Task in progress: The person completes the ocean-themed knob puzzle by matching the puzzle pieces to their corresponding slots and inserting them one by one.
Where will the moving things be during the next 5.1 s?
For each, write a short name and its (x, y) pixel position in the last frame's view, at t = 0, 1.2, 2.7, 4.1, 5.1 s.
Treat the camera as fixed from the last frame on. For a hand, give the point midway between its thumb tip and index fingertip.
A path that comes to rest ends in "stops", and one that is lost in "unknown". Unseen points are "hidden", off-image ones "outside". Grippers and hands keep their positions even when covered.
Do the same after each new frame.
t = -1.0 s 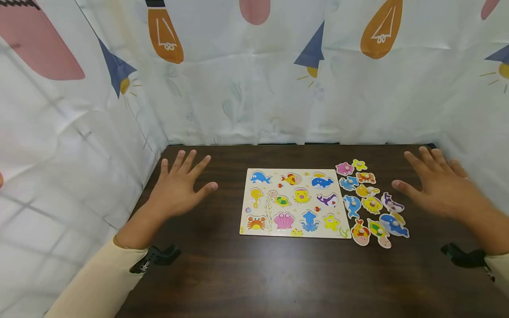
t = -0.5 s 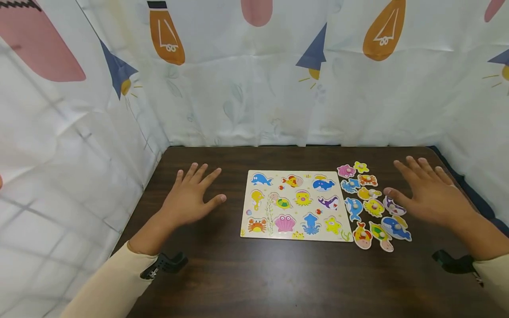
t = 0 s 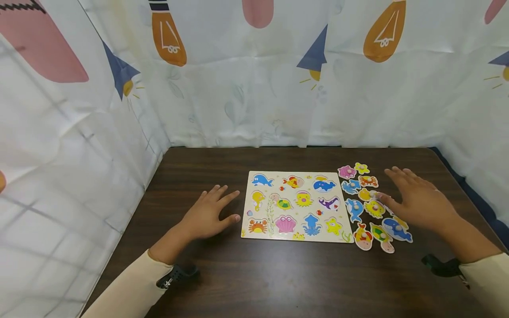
light blue dolphin puzzle piece: (355, 209) (355, 209) (353, 209) (323, 188) (305, 183)
right hand: (377, 184) (355, 205) (350, 210) (322, 192) (301, 186)

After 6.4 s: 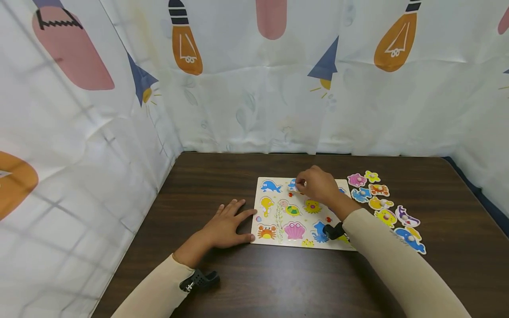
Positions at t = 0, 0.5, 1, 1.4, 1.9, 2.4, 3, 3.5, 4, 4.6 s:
light blue dolphin puzzle piece: (294, 185) (288, 184) (282, 184) (277, 185) (271, 185) stops
right hand: (289, 188) (282, 187) (277, 186) (272, 186) (267, 186) (262, 186) (260, 186) (260, 186) (269, 188) (287, 193)

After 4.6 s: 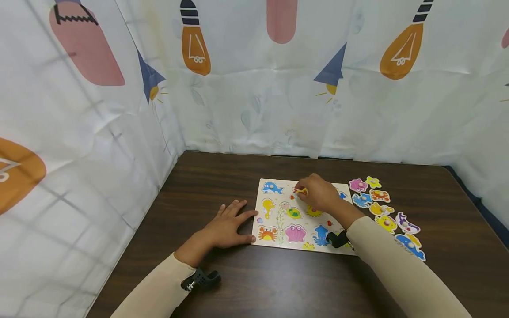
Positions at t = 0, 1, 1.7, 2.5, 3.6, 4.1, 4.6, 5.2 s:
red and yellow fish puzzle piece: (375, 247) (375, 247) (375, 247) (375, 247) (373, 251) (374, 247) (373, 242) (372, 237)
right hand: (289, 195) (325, 201) (348, 211) (366, 231) (367, 256) (369, 252) (368, 246) (369, 245)

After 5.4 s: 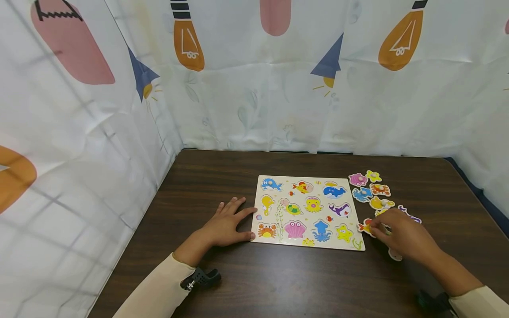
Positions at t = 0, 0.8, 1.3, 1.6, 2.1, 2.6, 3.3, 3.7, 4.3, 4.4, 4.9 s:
red and yellow fish puzzle piece: (370, 227) (350, 210) (342, 203) (337, 199) (328, 194) (322, 191) (313, 188) (308, 187) (303, 187) stops
right hand: (366, 234) (346, 216) (337, 208) (332, 204) (323, 199) (317, 194) (309, 190) (304, 189) (298, 189) (297, 189) (293, 190)

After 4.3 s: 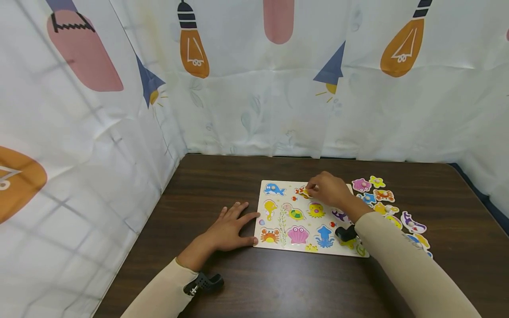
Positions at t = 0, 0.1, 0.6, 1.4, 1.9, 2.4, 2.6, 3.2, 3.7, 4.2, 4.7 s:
right hand: (301, 194) (299, 194) (296, 195) (302, 197) (316, 202) (332, 205) (342, 207) (363, 214) (378, 221) (388, 230) (397, 240)

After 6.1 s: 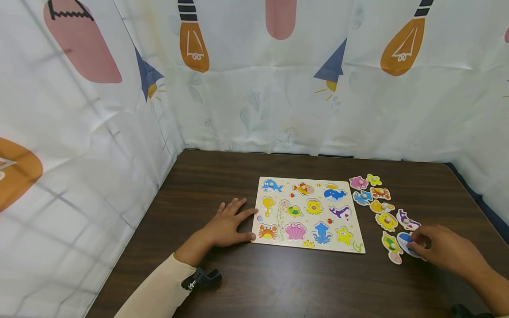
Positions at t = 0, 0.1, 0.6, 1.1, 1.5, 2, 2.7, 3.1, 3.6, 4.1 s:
blue whale puzzle piece: (410, 245) (411, 244) (409, 242) (398, 223) (383, 216) (369, 208) (356, 202) (348, 199) (341, 196) (335, 193)
right hand: (407, 247) (408, 248) (409, 247) (398, 231) (382, 222) (365, 215) (352, 206) (344, 203) (336, 199) (331, 197)

